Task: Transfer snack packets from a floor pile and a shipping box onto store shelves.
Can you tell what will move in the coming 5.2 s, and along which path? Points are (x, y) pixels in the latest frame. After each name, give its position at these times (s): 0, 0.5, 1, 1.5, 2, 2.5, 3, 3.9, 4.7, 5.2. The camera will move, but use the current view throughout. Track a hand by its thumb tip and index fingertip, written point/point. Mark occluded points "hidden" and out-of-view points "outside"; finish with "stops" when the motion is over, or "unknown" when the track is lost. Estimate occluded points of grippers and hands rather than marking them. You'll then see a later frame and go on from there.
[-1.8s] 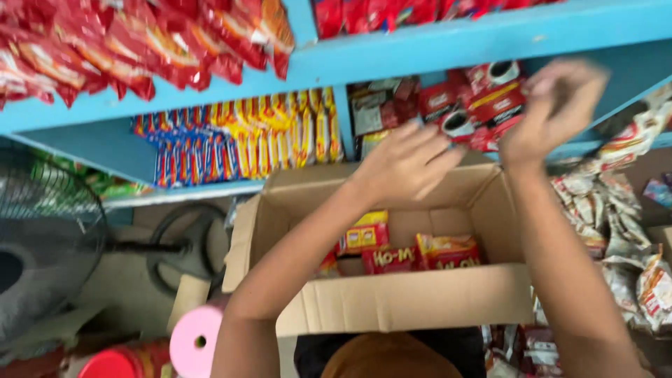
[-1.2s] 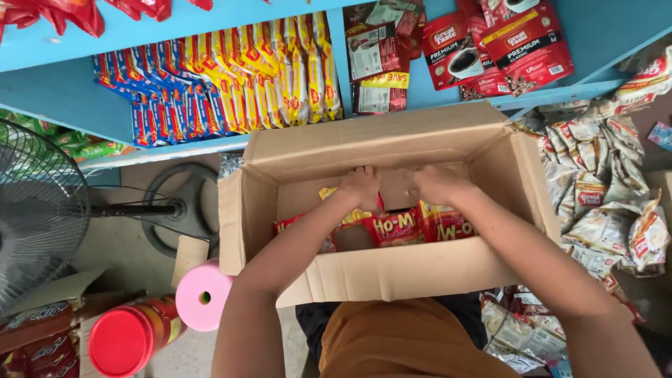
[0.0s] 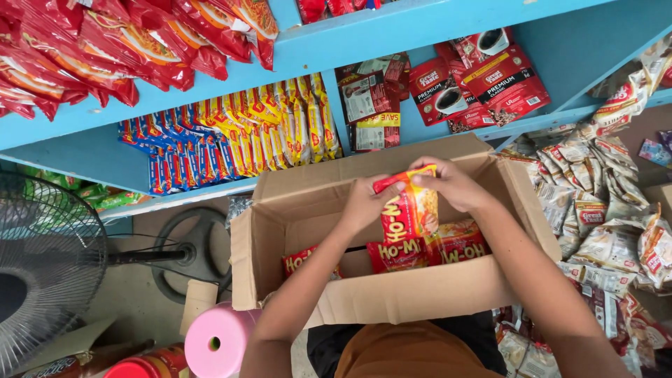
red and yellow Ho-Mi noodle packet: (407, 206) (409, 188) outside outside outside outside outside stops
red and yellow Ho-Mi noodle packet: (459, 244) (459, 244) (459, 244) (459, 244) (459, 244) (459, 244) (459, 244) (442, 242) (429, 155) outside
left hand: (403, 188)/(401, 182) (398, 174)/(398, 184) outside outside outside outside (528, 53)/outside (433, 185)/(434, 179) (402, 140)/(406, 142) (544, 12)/(545, 2)
right hand: (415, 179)/(410, 172) (419, 160)/(424, 140) (555, 53)/outside outside outside outside (520, 80)/(522, 74) (455, 254)/(445, 232) (433, 204)/(425, 160) (582, 56)/(659, 5)

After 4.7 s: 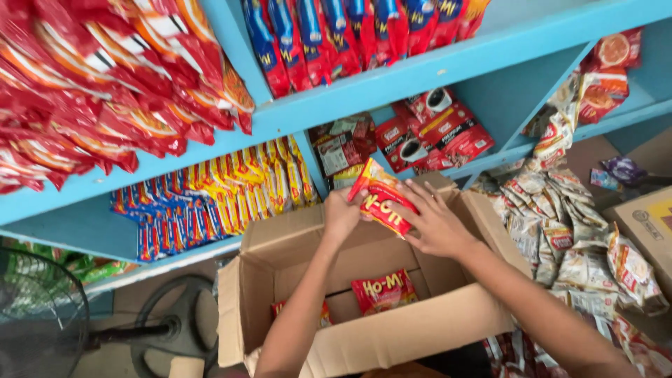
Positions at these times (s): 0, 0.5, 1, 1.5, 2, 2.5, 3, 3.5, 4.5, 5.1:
red and yellow Ho-Mi noodle packet: (386, 200) (515, 90) outside (484, 1) (467, 14) (475, 13) (475, 13) (475, 13) (475, 13) hidden
red and yellow Ho-Mi noodle packet: (383, 292) (383, 292) (383, 292) (383, 292) (383, 292) (383, 292) (383, 292) (368, 300) (417, 186) outside
left hand: (367, 189)/(371, 190) (442, 87)/(445, 78) outside outside outside (440, 106)/(449, 74) (373, 272)/(364, 263) (371, 311)/(368, 294) (428, 176)/(423, 159) outside
right hand: (402, 242)/(387, 204) (484, 111)/(521, 74) outside outside outside (480, 104)/(486, 92) (392, 270)/(377, 244) (392, 294)/(382, 284) (435, 160)/(442, 130) (532, 6)/outside

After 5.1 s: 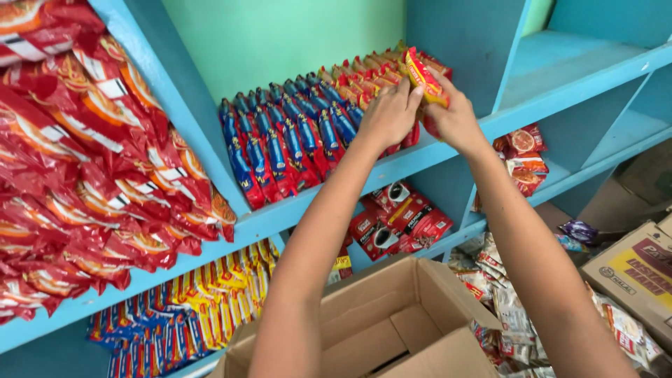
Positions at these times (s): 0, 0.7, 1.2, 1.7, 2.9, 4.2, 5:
red and yellow Ho-Mi noodle packet: (425, 82) (426, 101) (410, 114) (417, 118) hidden (397, 100) hidden
red and yellow Ho-Mi noodle packet: hidden hidden hidden hidden outside (353, 174) (406, 77)
left hand: (417, 89)/(403, 83) (415, 123)/(407, 107) (412, 120)/(386, 85) (407, 104)/(385, 86) outside (347, 188)/(377, 184) (412, 99)/(409, 92)
right hand: (427, 108)/(429, 69) (428, 105)/(421, 79) (408, 114)/(398, 102) (415, 87)/(406, 97) outside/(326, 375) (364, 244)/(380, 173) (411, 87)/(403, 69)

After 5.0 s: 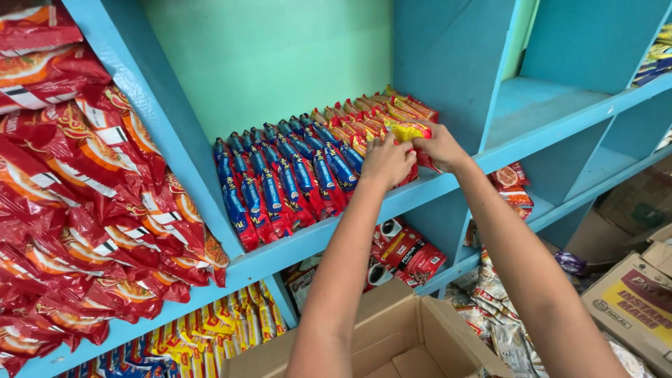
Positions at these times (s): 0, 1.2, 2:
red and yellow Ho-Mi noodle packet: (412, 138) (419, 160) (427, 178)
left hand: (414, 154)/(410, 145) (414, 151)/(390, 131) (428, 182)/(402, 158)
right hand: (412, 141)/(403, 123) (400, 137)/(395, 126) (427, 159)/(408, 163)

